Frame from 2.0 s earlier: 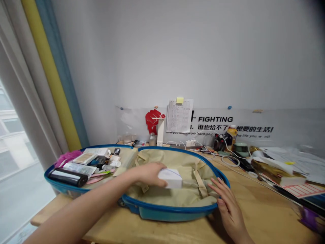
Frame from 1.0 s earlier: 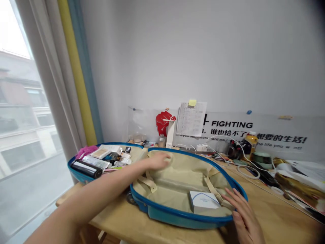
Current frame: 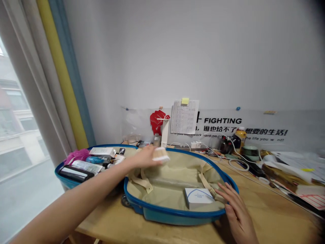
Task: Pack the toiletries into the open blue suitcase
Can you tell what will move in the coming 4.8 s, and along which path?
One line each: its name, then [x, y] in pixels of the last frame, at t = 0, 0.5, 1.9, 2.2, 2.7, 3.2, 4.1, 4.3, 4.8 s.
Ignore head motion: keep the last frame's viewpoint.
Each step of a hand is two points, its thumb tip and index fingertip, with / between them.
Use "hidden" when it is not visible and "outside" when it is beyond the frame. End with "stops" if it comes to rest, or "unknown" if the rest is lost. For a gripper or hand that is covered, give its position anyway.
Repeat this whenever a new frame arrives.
pack of cotton swabs: [160, 155] [205, 194] [200, 193] stops
long white carton: [103, 151] [103, 151] hidden [139, 134] [185, 189] [175, 190] [167, 187] stops
black cylindrical bottle: [76, 174] [76, 174] [76, 174] [76, 174] [76, 174] [76, 174] [82, 175] [83, 173] [143, 161]
left hand: [161, 163]/[157, 150] [207, 210]/[199, 185] unknown

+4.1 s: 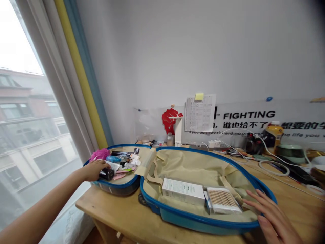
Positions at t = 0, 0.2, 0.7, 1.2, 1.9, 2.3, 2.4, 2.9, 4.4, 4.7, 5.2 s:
black cylindrical bottle: [103, 173] [104, 171] [157, 162] [188, 204] [183, 203] stops
white tube with blue label: [113, 165] [113, 165] [113, 165] [113, 165] [113, 165] [109, 168] [109, 168] [106, 169] [206, 178] stops
left hand: [96, 176]/[109, 169] [99, 175]/[109, 168] [154, 175]/[159, 153] [187, 216]/[191, 195] [149, 160]/[150, 158] [107, 171]/[110, 164] [102, 173]/[108, 164] [100, 174]/[104, 167] [196, 164]/[197, 161] [140, 147]/[143, 146] [111, 161]/[116, 157]

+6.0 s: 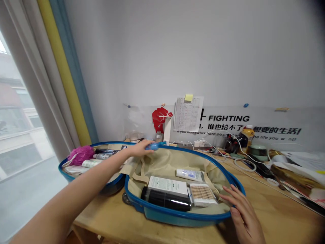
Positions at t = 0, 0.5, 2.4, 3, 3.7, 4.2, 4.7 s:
small blue bottle: [154, 146] [189, 166] stops
small clear bottle: hidden hidden [108, 158] [109, 156] [113, 149] [167, 167] [164, 174]
left hand: [153, 152]/[155, 143] [185, 165]/[181, 163] [100, 158]/[108, 155] [104, 160]/[109, 155] [112, 152]/[117, 146] [162, 171]/[171, 163] [160, 176]/[167, 169]

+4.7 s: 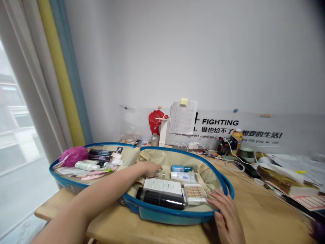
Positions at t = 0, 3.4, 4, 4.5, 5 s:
small white and pink tube: [117, 155] [115, 155] [143, 142] [149, 152] [156, 162]
left hand: [155, 177]/[162, 170] [118, 157]/[118, 153] [139, 146]/[141, 142] unknown

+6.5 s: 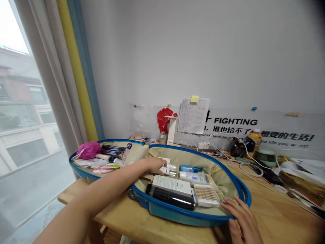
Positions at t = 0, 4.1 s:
left hand: [162, 176]/[166, 167] [114, 164]/[115, 160]

